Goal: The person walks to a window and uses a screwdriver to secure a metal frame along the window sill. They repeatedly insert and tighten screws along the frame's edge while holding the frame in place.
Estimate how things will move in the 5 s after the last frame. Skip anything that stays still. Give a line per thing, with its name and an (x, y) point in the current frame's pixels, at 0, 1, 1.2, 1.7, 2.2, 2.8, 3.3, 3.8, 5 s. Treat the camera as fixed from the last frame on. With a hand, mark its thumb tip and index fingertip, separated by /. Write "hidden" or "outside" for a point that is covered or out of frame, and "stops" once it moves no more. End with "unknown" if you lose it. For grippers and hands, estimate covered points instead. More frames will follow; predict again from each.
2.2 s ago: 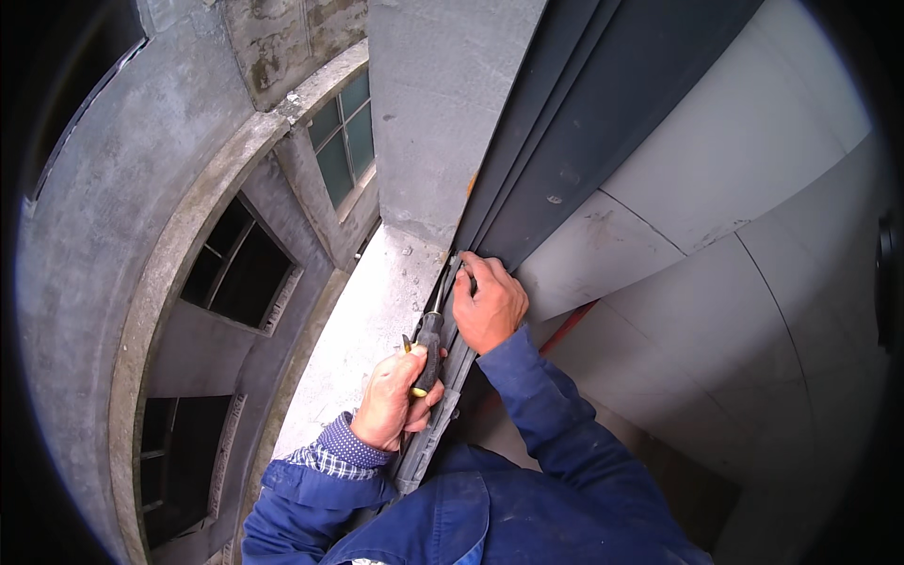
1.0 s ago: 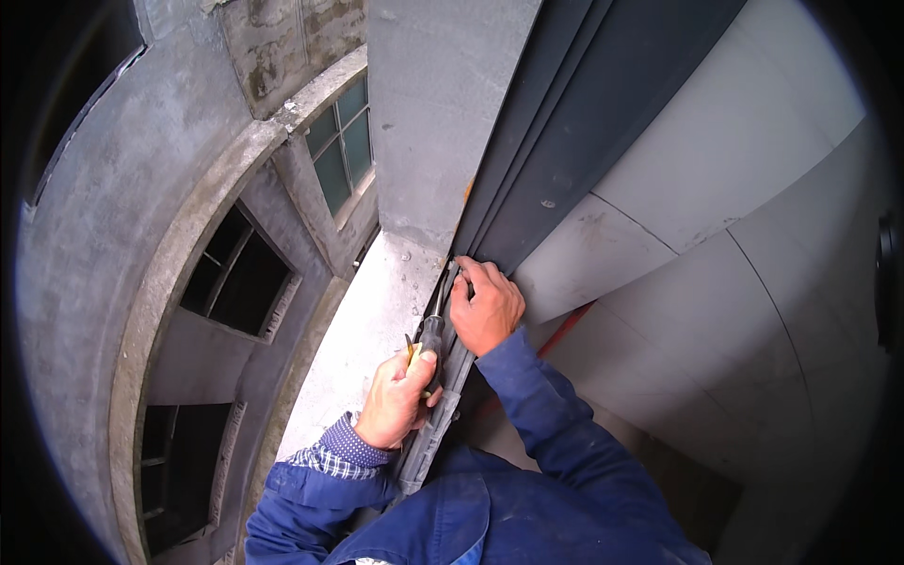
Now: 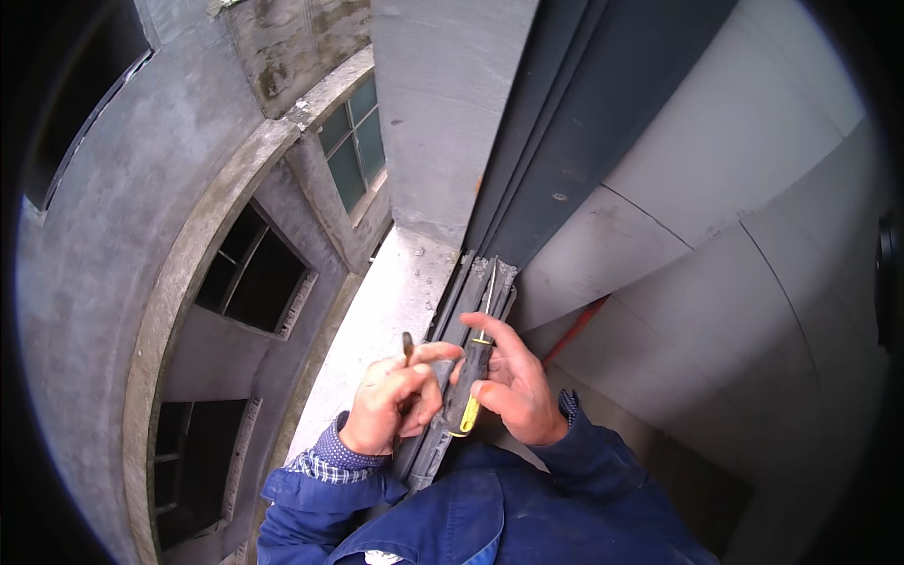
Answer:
black and yellow screwdriver: (477, 356) (497, 367) (484, 376) (487, 375) (486, 366) (495, 277) (470, 261) (490, 277) (495, 281)
thin brass strip: (408, 349) (459, 362) (429, 387) (430, 290) (440, 306) (447, 287) stops
left hand: (421, 364)/(450, 353) (439, 413)/(439, 383) (447, 394)/(439, 366) (426, 332)/(420, 349) (431, 326)/(417, 343) (442, 306)/(440, 308) (446, 300)/(439, 302) (444, 306)/(439, 306) (443, 310)/(439, 316)
right hand: (474, 378)/(463, 327) (481, 332)/(474, 344) (477, 343)/(469, 352) (468, 367)/(460, 367) (471, 378)/(467, 328) (516, 310)/(509, 281) (511, 287)/(510, 283) (523, 308)/(516, 296) (524, 314)/(516, 298)

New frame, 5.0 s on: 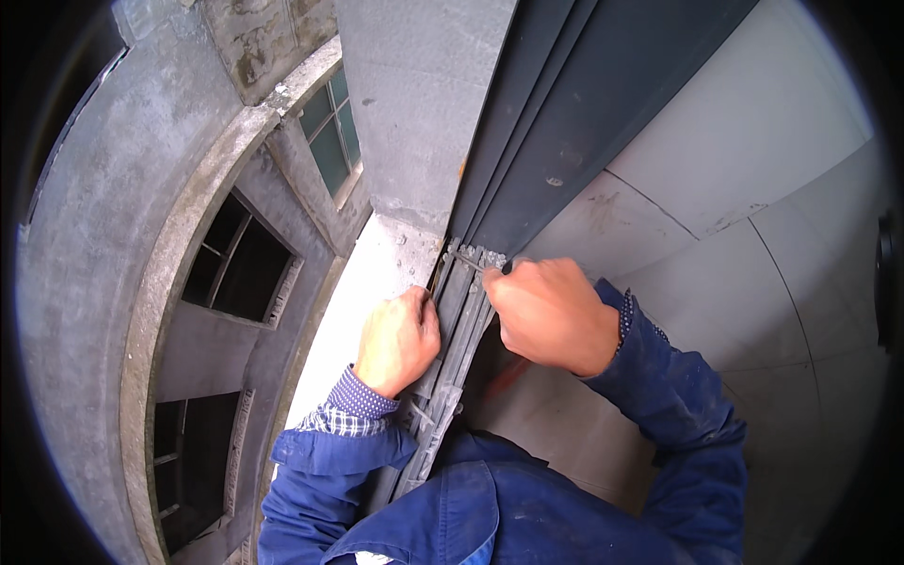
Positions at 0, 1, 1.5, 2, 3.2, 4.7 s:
black and yellow screwdriver: (483, 271) (479, 262) (484, 267) (495, 283) hidden (470, 256)
right hand: (515, 307)/(506, 289) (519, 292)/(514, 284) (523, 298)/(512, 282) (522, 310)/(509, 284) (496, 275)/(497, 274) (510, 281)/(514, 282)

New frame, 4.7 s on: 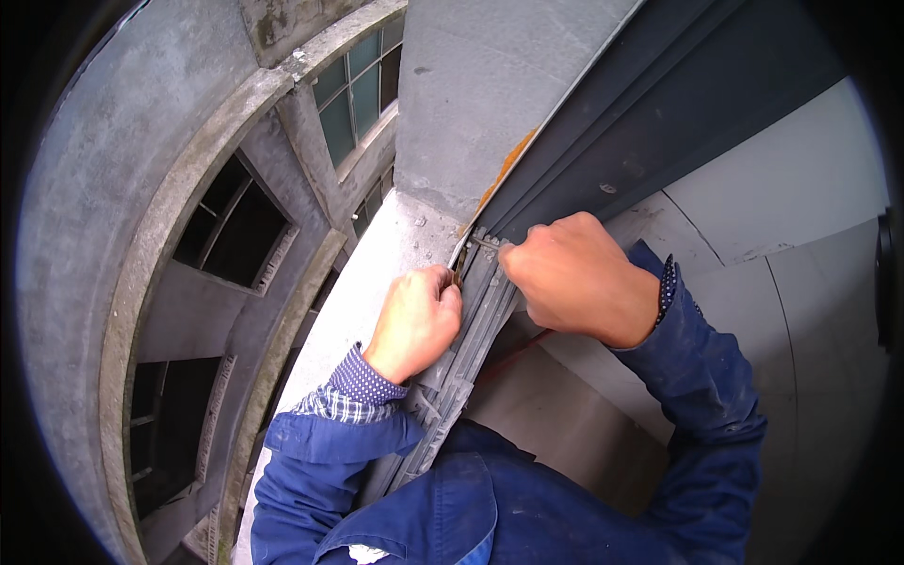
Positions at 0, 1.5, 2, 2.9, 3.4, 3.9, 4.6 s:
black and yellow screwdriver: (497, 249) (430, 397) (446, 385) (477, 359) (437, 343) (436, 349) (430, 305)
thin brass strip: (460, 264) (437, 333) (460, 336) (412, 304) (389, 301) (388, 298) hidden
left hand: (450, 291)/(454, 294) (410, 352)/(426, 377) (438, 354)/(444, 374) (397, 335)/(406, 345) (375, 331)/(386, 341) (372, 331)/(385, 340) (358, 328)/(371, 335)
right hand: (535, 279)/(539, 281) (478, 290)/(478, 273) (472, 248)/(482, 236) (462, 384)/(464, 393) (427, 359)/(413, 377) (419, 361)/(400, 386) (413, 310)/(386, 335)

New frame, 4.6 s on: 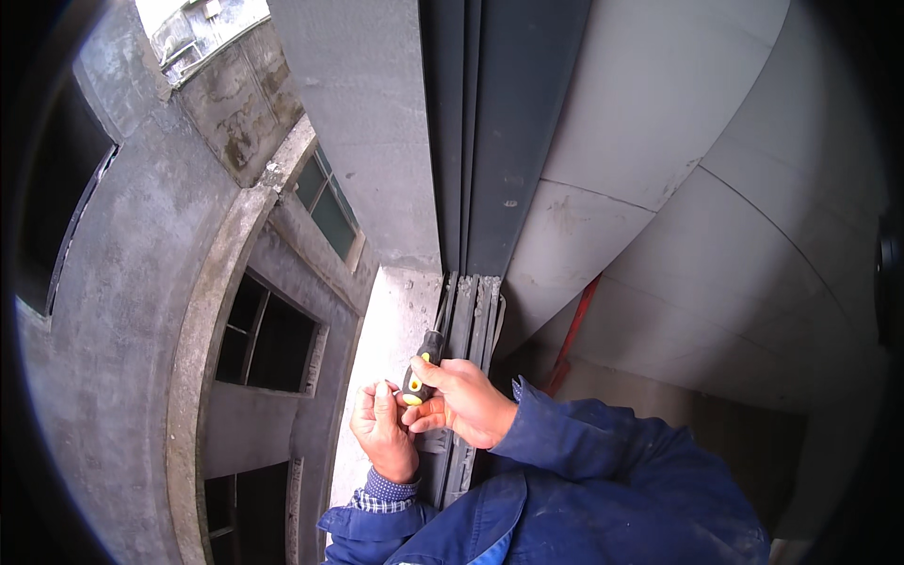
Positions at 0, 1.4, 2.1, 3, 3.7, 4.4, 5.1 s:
black and yellow screwdriver: (429, 349) (435, 347) (399, 394) (525, 404) (522, 429) (496, 438) (498, 422)
thin brass strip: hidden hidden hidden (536, 362) (546, 390) (516, 408) (514, 384)
small grey plastic block: hidden hidden hidden hidden (491, 222) (458, 291) hidden
left hand: (378, 385)/(391, 388) (385, 384)/(397, 388) (410, 391)/(412, 394) (536, 419)/(511, 412) (526, 443)/(506, 428) (506, 450)/(487, 433) (511, 438)/(491, 413)
right hand: (416, 357)/(402, 384) (414, 370)/(417, 379) (438, 414)/(440, 400) (514, 273)/(520, 271) (499, 241)/(497, 217) (471, 298)/(483, 301) (487, 359)/(519, 354)

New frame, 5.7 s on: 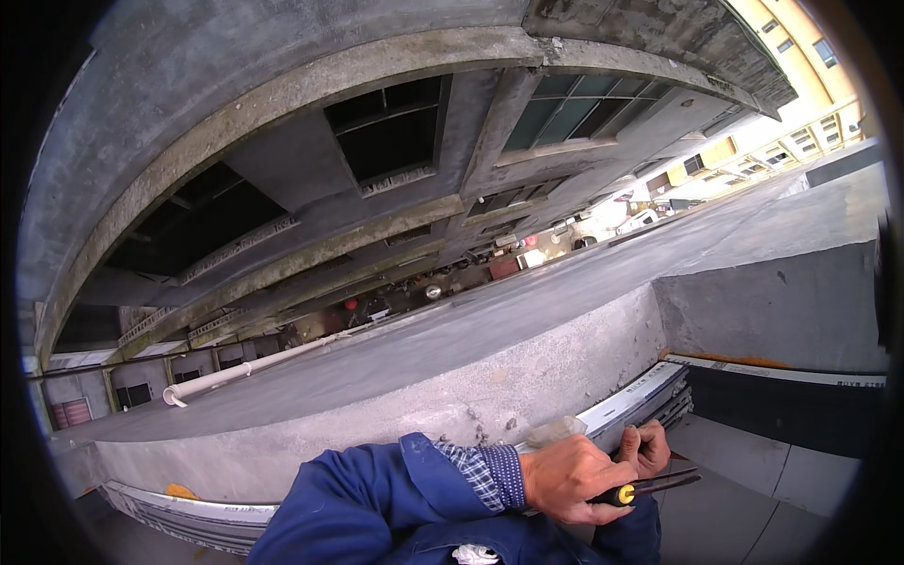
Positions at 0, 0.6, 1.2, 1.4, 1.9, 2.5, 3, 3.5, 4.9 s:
black and yellow screwdriver: (624, 493) (601, 469) (569, 418) (606, 423) (614, 419) (623, 384) (620, 382) stops
thin brass strip: (670, 484) (644, 452) (596, 394) (590, 380) (590, 376) (582, 367) (586, 370) (590, 372) (599, 372)
left hand: (618, 505)/(623, 485) (599, 487)/(609, 459) (577, 436)/(573, 404) (570, 405)/(570, 396) (568, 400)/(569, 393) (562, 396)/(566, 391) (564, 398)/(569, 394) (565, 395)/(570, 395) (594, 411)/(589, 376)
right hand: (624, 425)/(630, 441) (614, 419)/(611, 435) (543, 456)/(575, 427) (576, 449)/(582, 438) (597, 431)/(581, 433) (610, 383)/(585, 389) (602, 380)/(581, 387) (590, 386)/(576, 396) (616, 383)/(584, 403)

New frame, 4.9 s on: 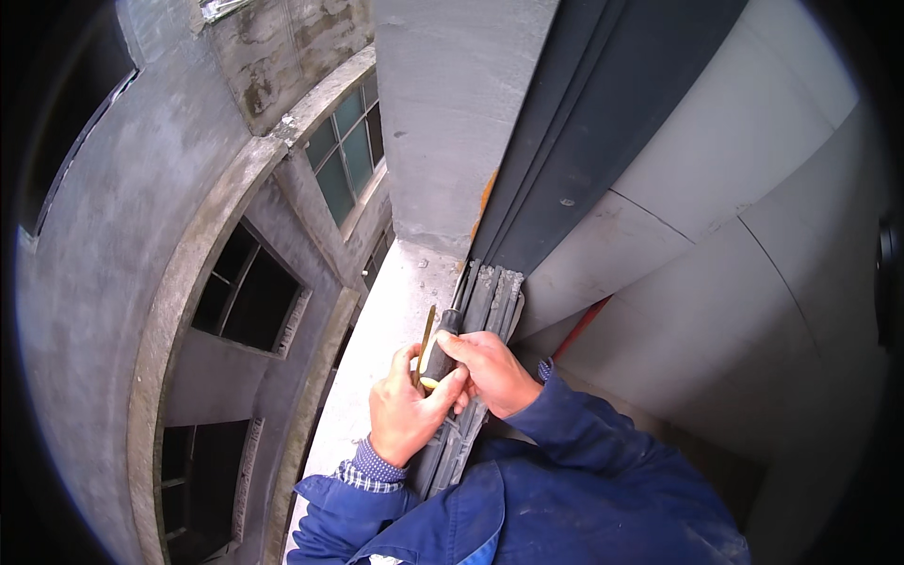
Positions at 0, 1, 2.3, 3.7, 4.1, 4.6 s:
black and yellow screwdriver: (448, 328) (450, 333) (454, 327) (455, 356) (458, 352) (461, 347)
thin brass strip: (427, 336) (432, 323) (437, 320) hidden hidden hidden
left hand: (454, 368)/(428, 346) (457, 360)/(425, 337) (462, 357)/(431, 337) (473, 386)/(435, 366) (474, 381)/(438, 363) (472, 379)/(437, 360)
right hand: (443, 331)/(440, 369) (477, 297)/(484, 283) (480, 278)/(485, 276) (488, 261)/(493, 261) stops

